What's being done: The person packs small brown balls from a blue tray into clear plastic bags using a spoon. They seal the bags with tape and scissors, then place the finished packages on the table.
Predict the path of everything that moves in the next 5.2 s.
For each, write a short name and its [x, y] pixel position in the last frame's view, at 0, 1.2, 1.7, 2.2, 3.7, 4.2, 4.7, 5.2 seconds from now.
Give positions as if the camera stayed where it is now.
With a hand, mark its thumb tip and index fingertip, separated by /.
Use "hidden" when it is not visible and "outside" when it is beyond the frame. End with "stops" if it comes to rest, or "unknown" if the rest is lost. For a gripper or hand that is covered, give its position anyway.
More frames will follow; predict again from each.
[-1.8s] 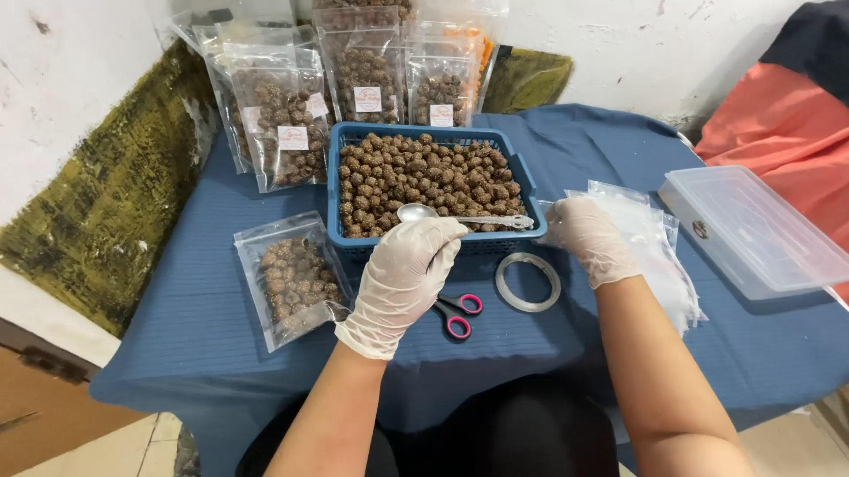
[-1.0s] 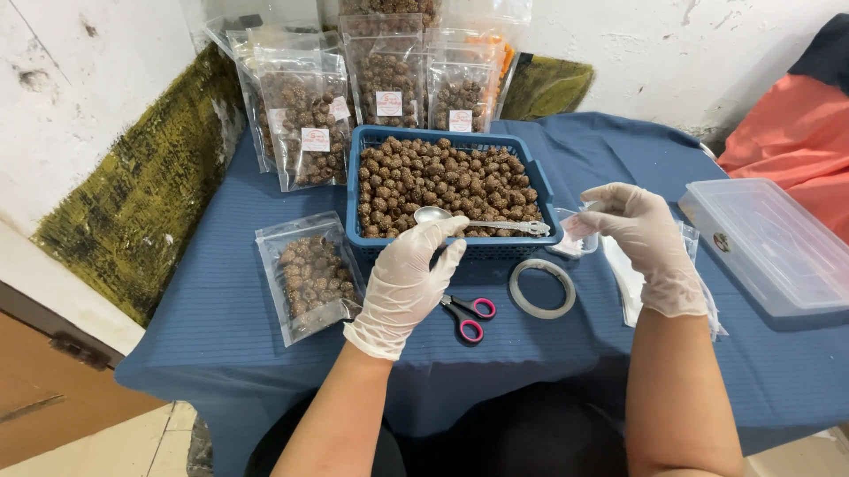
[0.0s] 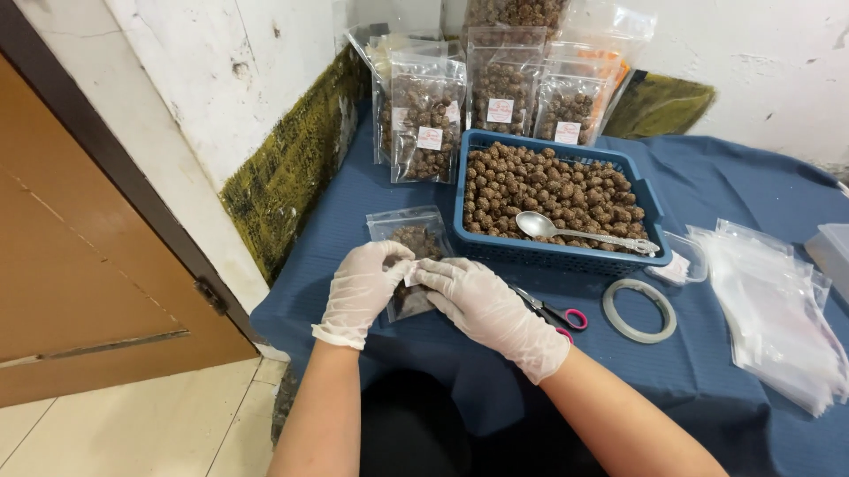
small white label with red print: [411, 273] [421, 266] [421, 267] [422, 267] [428, 267] stops
roll of clear tape: [638, 310] [638, 310] [638, 310] [638, 310] [638, 309] [628, 303] [570, 312] [547, 301]
left hand: [412, 264]/[413, 256] [420, 260]/[416, 255] [414, 263]/[414, 263] [412, 265]/[410, 265] [580, 312]/[583, 302] [612, 336]/[612, 329] [546, 336]/[551, 321] [431, 318]/[435, 288]
right hand: [426, 294]/[411, 272] [438, 298]/[425, 271] [436, 296]/[422, 268] [436, 293]/[423, 266] [621, 337]/[624, 320] [601, 338]/[614, 334] [609, 298]/[583, 301] [578, 285]/[563, 296]

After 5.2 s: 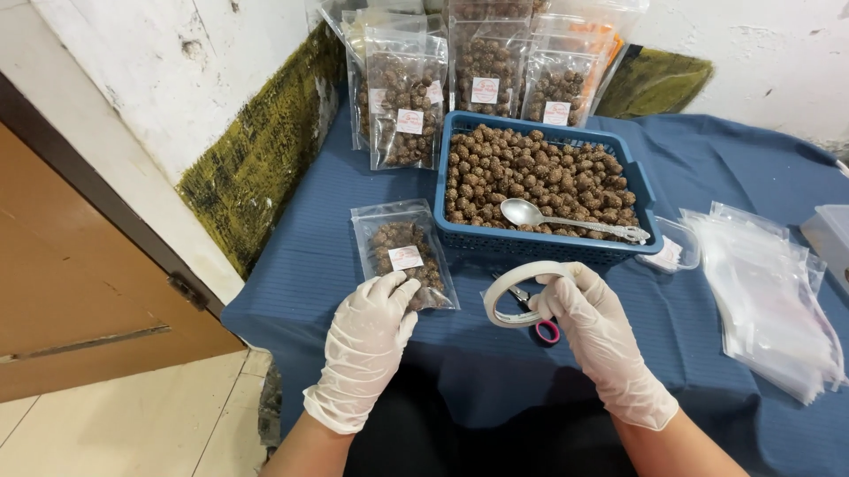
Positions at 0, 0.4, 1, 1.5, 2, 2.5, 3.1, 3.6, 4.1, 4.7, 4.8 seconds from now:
roll of clear tape: [529, 294] [530, 294] [530, 293] [531, 285] [527, 291] [481, 267] [455, 252] [448, 242] hidden hidden hidden
left hand: [410, 313]/[414, 281] [403, 267]/[403, 257] [414, 262]/[413, 259] [449, 277]/[468, 286] [465, 287]/[473, 295] [443, 277]/[438, 273] [394, 259]/[385, 265] [395, 254]/[384, 266] [392, 256]/[382, 264] [388, 260]/[384, 267] [387, 261]/[382, 267]
right hand: [561, 278]/[545, 289] [559, 279]/[541, 277] [558, 277]/[541, 277] [562, 286]/[552, 287] [553, 297]/[550, 288] [506, 263]/[496, 258] [453, 243]/[440, 235] [434, 241]/[434, 242] [427, 246]/[435, 247] [435, 250]/[432, 257] [430, 252]/[421, 261]

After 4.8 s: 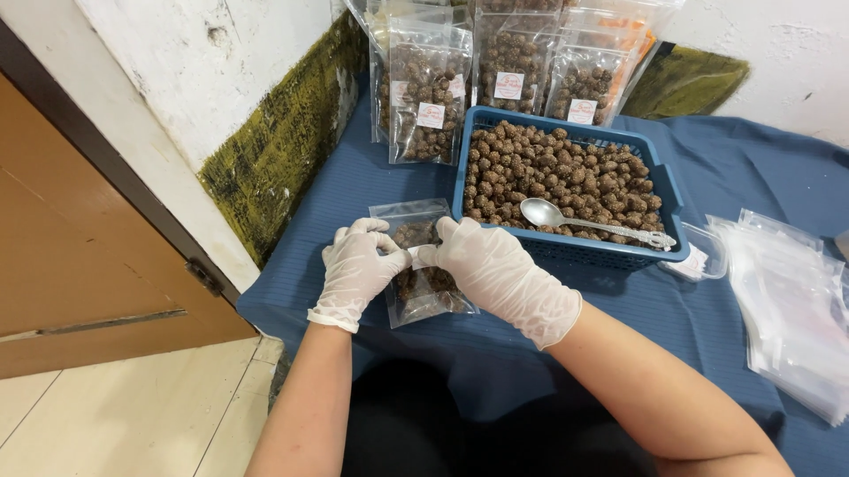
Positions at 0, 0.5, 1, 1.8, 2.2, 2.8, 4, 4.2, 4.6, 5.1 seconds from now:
clear zip bag filled with brown balls: [423, 262] [423, 262] [423, 262] [409, 274] [397, 284] [383, 283] [403, 276] [405, 276] [402, 279] [411, 275]
small white label with red print: [422, 257] [422, 257] [422, 257] [410, 266] [394, 275] [387, 274] [407, 271] [410, 271] [413, 273] [419, 269]
roll of clear tape: hidden hidden hidden [443, 250] [422, 254] hidden hidden hidden [417, 233] [426, 216]
left hand: [405, 256]/[400, 262] [400, 263]/[396, 262] [397, 257]/[387, 259] [399, 268]/[379, 252] [381, 283]/[373, 273] [376, 292]/[366, 280] [410, 281]/[400, 263] [409, 284]/[404, 265] [412, 282]/[412, 267] [416, 280]/[413, 266]
right hand: [449, 249]/[440, 258] [421, 253]/[434, 253] [431, 256]/[430, 254] [458, 266]/[441, 243] [426, 264]/[433, 254] [399, 257]/[409, 243] [411, 248]/[420, 238] [413, 249]/[420, 234] [418, 242]/[416, 229] [513, 275]/[522, 272]

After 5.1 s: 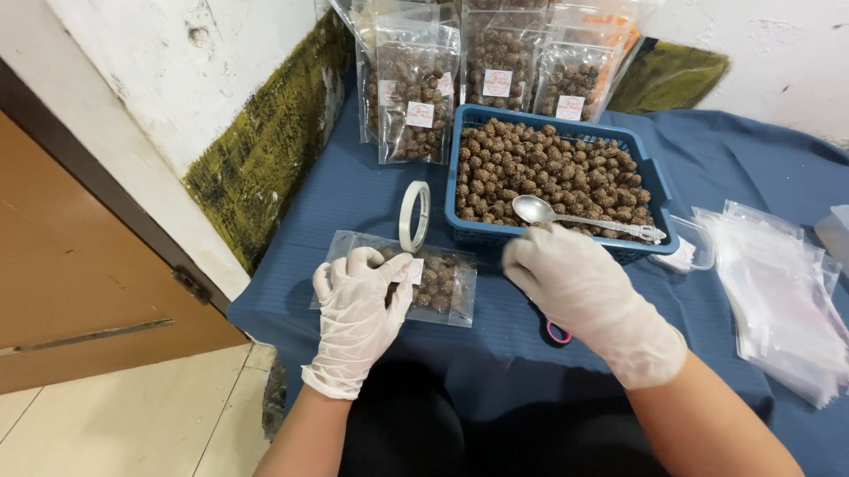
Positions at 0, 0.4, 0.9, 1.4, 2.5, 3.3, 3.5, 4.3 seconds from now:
roll of clear tape: [415, 216] [415, 216] [421, 216] [417, 220] [418, 234] stops
black and pink scissors: [553, 322] [562, 314] [511, 282] [462, 277] [454, 288] [463, 283] [455, 281] [454, 279]
left hand: [408, 281]/[406, 267] [393, 244]/[379, 224] [428, 239]/[417, 232] [420, 250]/[414, 245] [421, 271]/[412, 265] [419, 271]/[409, 261] [420, 272]/[413, 262] [424, 272]/[415, 265]
right hand: [507, 273]/[515, 270] [573, 335]/[583, 329] [529, 298]/[532, 281] [475, 290]/[496, 283] [464, 311]/[487, 302] [472, 312]/[495, 281] [465, 309]/[489, 277] [467, 303]/[486, 288]

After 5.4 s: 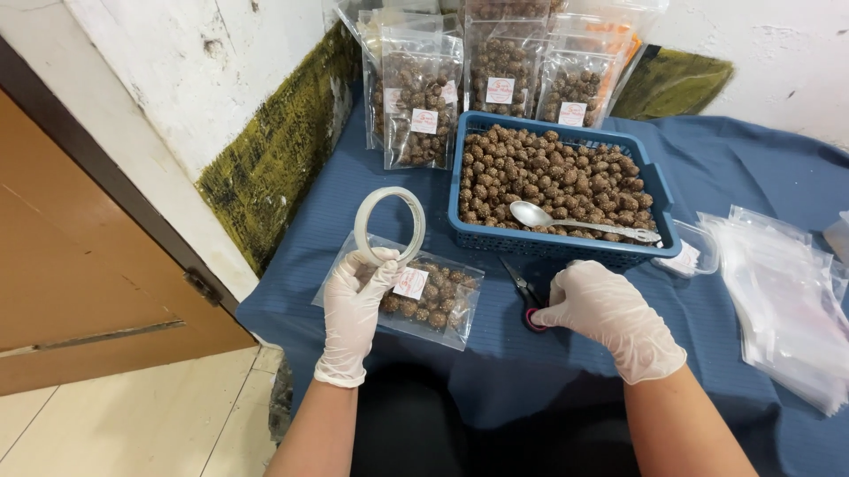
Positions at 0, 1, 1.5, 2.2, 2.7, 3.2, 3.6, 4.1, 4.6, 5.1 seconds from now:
clear zip bag filled with brown balls: [402, 290] [402, 290] [402, 290] [402, 290] [414, 275] [468, 208] [493, 242] [446, 233] [611, 91] [704, 65]
small white label with red print: [410, 282] [410, 282] [410, 282] [415, 281] [419, 280] [484, 238] [496, 262] [452, 257] [597, 137] [695, 77]
roll of clear tape: [390, 227] [416, 236] [633, 289] [642, 311] stops
left hand: [400, 257]/[393, 252] [410, 268]/[410, 259] [492, 286]/[493, 251] [505, 238]/[512, 220] [371, 206]/[359, 163] [483, 246]/[469, 220] [503, 262]/[492, 245] [447, 282]/[435, 235] [486, 165]/[469, 123] [485, 114]/[481, 98]
right hand: [542, 324]/[556, 316] [477, 260]/[456, 240] [639, 328]/[639, 311] [511, 295]/[499, 283] [466, 294]/[468, 256] [510, 261]/[526, 229] [504, 268]/[514, 239] [464, 288]/[464, 253] [612, 151]/[615, 127] [719, 94]/[721, 81]

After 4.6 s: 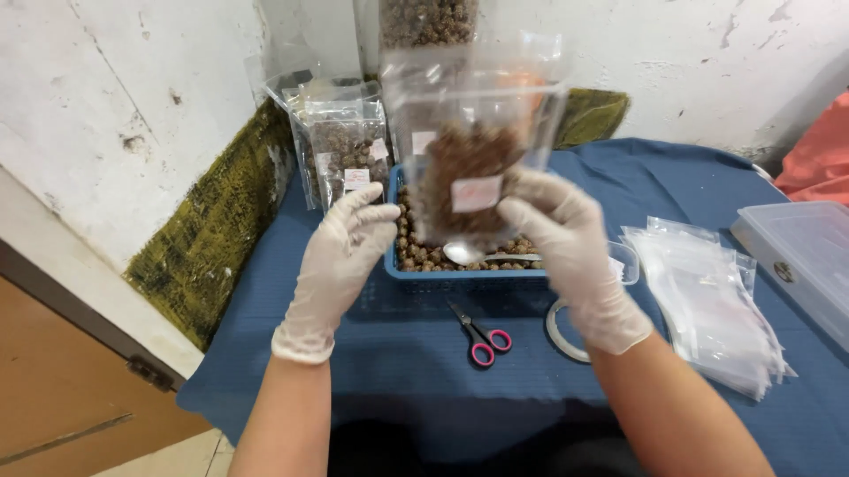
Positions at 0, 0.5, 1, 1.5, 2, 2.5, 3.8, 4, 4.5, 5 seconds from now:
clear zip bag filled with brown balls: [475, 156] [590, 106] [564, 118] [546, 124] stops
small white label with red print: [476, 193] [585, 116] [560, 124] [537, 130] stops
stack of empty clear plastic bags: [703, 305] [703, 305] [703, 305] [703, 305] [703, 305] [703, 305] [703, 305] [708, 274] [721, 269] [726, 276]
left hand: [394, 225]/[378, 187] [406, 171]/[401, 156] [458, 118]/[459, 108] [442, 132]/[443, 113] [438, 124]/[440, 109] [461, 98]/[471, 79] [717, 352]/[727, 295] [715, 317]/[731, 291] [743, 321]/[741, 294] [745, 323]/[783, 303]
right hand: [501, 199]/[502, 177] [610, 127]/[610, 116] [583, 137]/[579, 129] [549, 144]/[554, 132] [550, 148]/[574, 129] [588, 143]/[580, 136] [764, 334]/[732, 295] [753, 329]/[739, 287] [741, 334]/[745, 316] [730, 345]/[759, 301]

